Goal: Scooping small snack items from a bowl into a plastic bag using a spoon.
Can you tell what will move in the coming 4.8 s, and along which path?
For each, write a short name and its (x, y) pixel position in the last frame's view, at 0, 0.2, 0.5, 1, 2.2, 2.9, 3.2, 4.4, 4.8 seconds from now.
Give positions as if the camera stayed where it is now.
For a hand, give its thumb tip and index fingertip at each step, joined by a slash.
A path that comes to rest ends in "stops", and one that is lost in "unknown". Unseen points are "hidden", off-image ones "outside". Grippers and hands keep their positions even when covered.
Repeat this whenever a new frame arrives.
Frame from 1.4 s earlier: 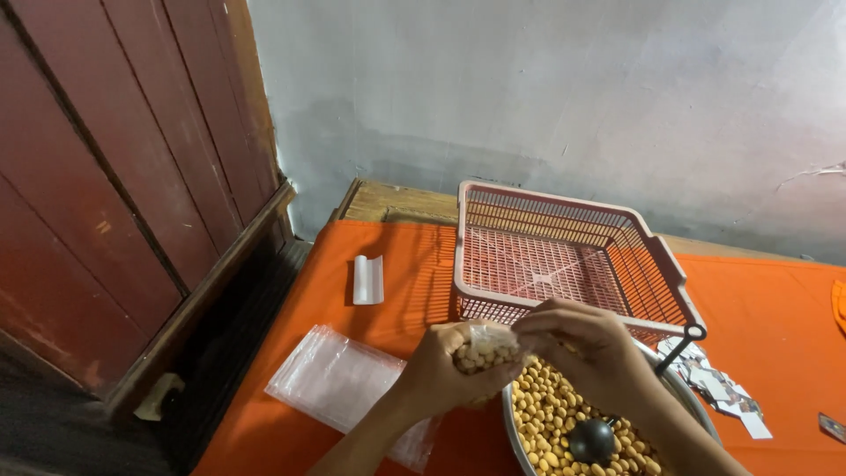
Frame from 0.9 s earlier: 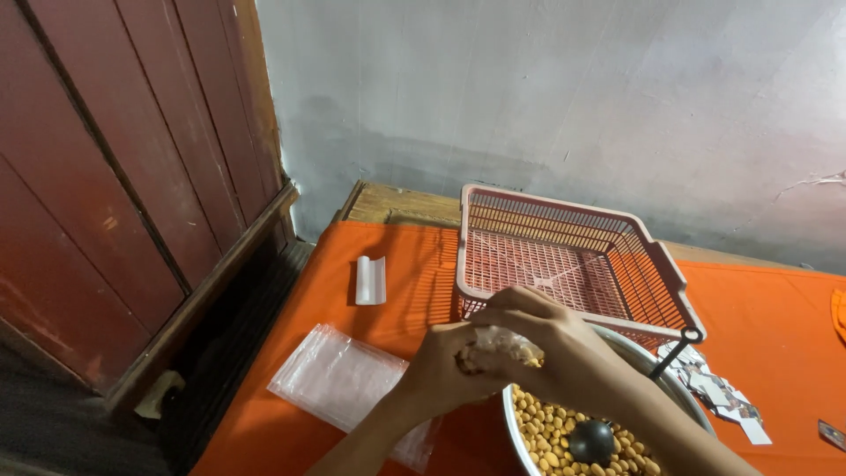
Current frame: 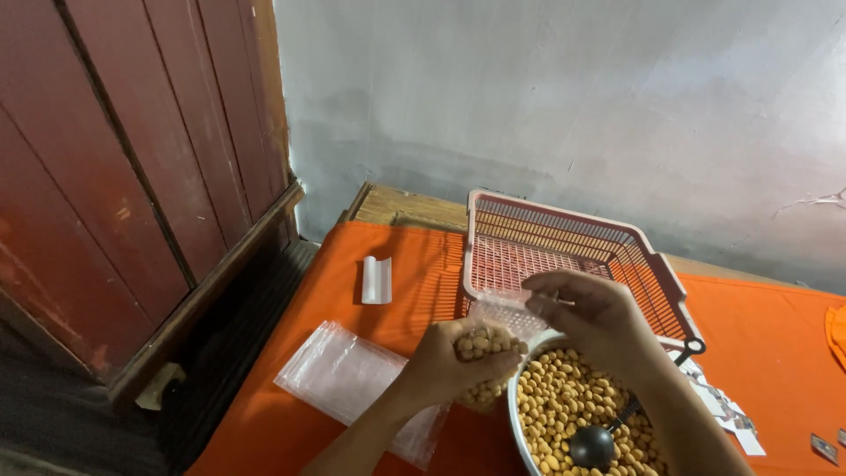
clear plastic bag filled with snacks: (488, 348) (489, 349) (489, 358) (490, 367) (480, 354) (474, 348) (469, 350) (474, 363) (476, 359)
left hand: (511, 363)/(503, 345) (509, 357)/(499, 342) (500, 335)/(503, 322) (507, 347)/(505, 346) (495, 329)/(496, 318) (485, 319)/(476, 320) (478, 313)/(481, 307) (458, 323)/(484, 314) (463, 330)/(483, 308)
right hand: (539, 311)/(525, 292) (523, 334)/(509, 291) (512, 330)/(499, 315) (513, 312)/(498, 324) (514, 325)/(505, 300) (494, 332)/(495, 323) (474, 341)/(479, 328) (502, 333)/(475, 330) (484, 344)/(481, 311)

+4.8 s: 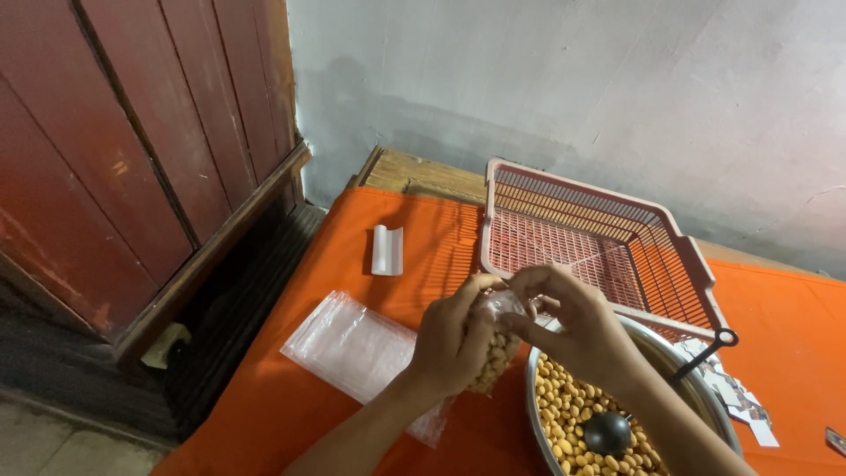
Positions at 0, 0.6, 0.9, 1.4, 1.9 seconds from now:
left hand: (483, 309)/(505, 286) (502, 312)/(510, 299) (492, 302)/(508, 309) (475, 305)/(492, 320) (476, 301)/(483, 306)
right hand: (506, 325)/(504, 290) (521, 311)/(510, 303) (503, 330)/(493, 309) (490, 333)/(487, 328) (472, 378)/(468, 327)

